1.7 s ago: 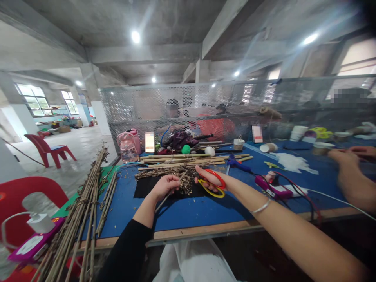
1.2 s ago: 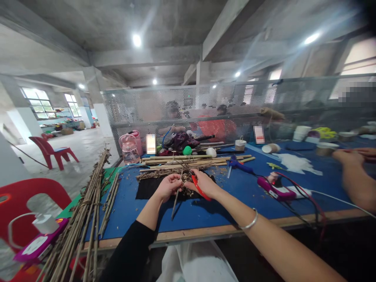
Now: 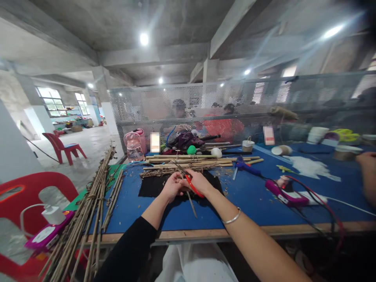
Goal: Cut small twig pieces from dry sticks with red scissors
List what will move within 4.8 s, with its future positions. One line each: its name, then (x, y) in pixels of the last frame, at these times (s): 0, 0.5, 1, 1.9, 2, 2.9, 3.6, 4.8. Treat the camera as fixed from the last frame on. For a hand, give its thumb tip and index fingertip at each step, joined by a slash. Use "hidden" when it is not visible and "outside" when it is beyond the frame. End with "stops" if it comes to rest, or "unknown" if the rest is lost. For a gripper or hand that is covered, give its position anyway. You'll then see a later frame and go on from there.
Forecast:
right hand: (181, 182)/(183, 174) (182, 182)/(185, 179) (184, 182)/(186, 173) (183, 181)/(187, 181) (183, 181)/(187, 182) (181, 182)/(184, 178) stops

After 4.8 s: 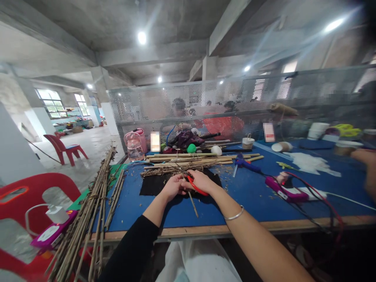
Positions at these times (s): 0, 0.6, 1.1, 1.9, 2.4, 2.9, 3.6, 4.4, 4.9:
red-handled scissors: (190, 179) (191, 181) (192, 170) (194, 173) (190, 172) (188, 171) (193, 169) (195, 174) (196, 175)
short dry twig: (190, 194) (190, 194) (188, 181) (191, 183) (189, 185) (192, 184) (196, 183) (200, 187) (196, 186)
left hand: (188, 180)/(190, 178) (189, 183)/(189, 180) (186, 166)/(189, 166) (187, 165)/(190, 173) (185, 166)/(189, 174) unknown
right hand: (182, 185)/(187, 175) (183, 182)/(188, 182) (185, 171)/(187, 163) (187, 181)/(185, 164) (184, 177)/(183, 166) (181, 174)/(182, 165) (185, 173)/(185, 167) (189, 179)/(190, 177) (190, 183)/(188, 169)

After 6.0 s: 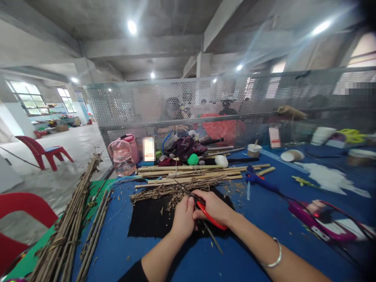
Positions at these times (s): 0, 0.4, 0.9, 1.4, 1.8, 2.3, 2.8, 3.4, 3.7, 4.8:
red-handled scissors: (200, 205) (203, 206) (204, 206) (203, 207) (203, 205) (206, 188) (204, 200) (204, 202) stops
short dry twig: (203, 222) (205, 224) (206, 228) (203, 226) (200, 226) (202, 210) (196, 219) (203, 225) stops
left hand: (194, 196)/(197, 205) (196, 197)/(199, 205) (199, 199)/(197, 208) (197, 197)/(196, 207) (195, 197)/(194, 206) (190, 184)/(194, 190) (197, 195)/(194, 202) (199, 198)/(200, 207) (198, 197)/(198, 206) (195, 196)/(196, 207)
right hand: (192, 219)/(191, 200) (193, 213)/(194, 203) (197, 221)/(193, 192) (195, 214)/(195, 200) (195, 210)/(197, 204) (197, 186)/(197, 179) (195, 212)/(194, 187) (194, 216)/(192, 187) (194, 215)/(193, 189) (194, 212)/(193, 189)

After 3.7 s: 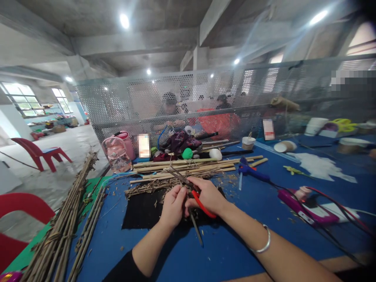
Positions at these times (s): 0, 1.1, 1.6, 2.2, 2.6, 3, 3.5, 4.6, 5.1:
right hand: (184, 204)/(185, 181) (185, 202)/(184, 181) (185, 201)/(184, 183) (185, 199)/(184, 181) (185, 200)/(184, 179) (184, 200)/(184, 183) (185, 201)/(184, 186) (191, 200)/(183, 182) (185, 202)/(182, 182)

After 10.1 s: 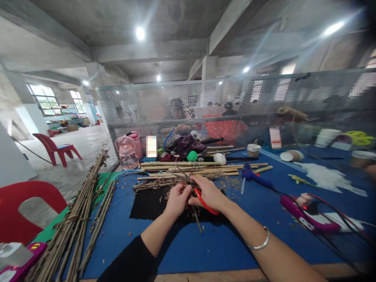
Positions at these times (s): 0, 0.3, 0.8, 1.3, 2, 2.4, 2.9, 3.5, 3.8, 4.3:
short dry twig: (194, 208) (193, 208) (189, 209) (191, 209) (184, 210) (183, 210) (187, 208) stops
left hand: (192, 185)/(190, 193) (191, 185)/(189, 192) (188, 183)/(187, 191) (189, 184)/(190, 190) (186, 182)/(187, 189) (183, 183)/(186, 192) (185, 183)/(186, 191) (188, 184)/(188, 191) stops
right hand: (189, 202)/(189, 178) (186, 200)/(187, 179) (185, 198)/(186, 184) (185, 198)/(186, 180) (185, 195)/(186, 182) (185, 196)/(187, 181) (186, 194)/(186, 182) (185, 198)/(187, 178) stops

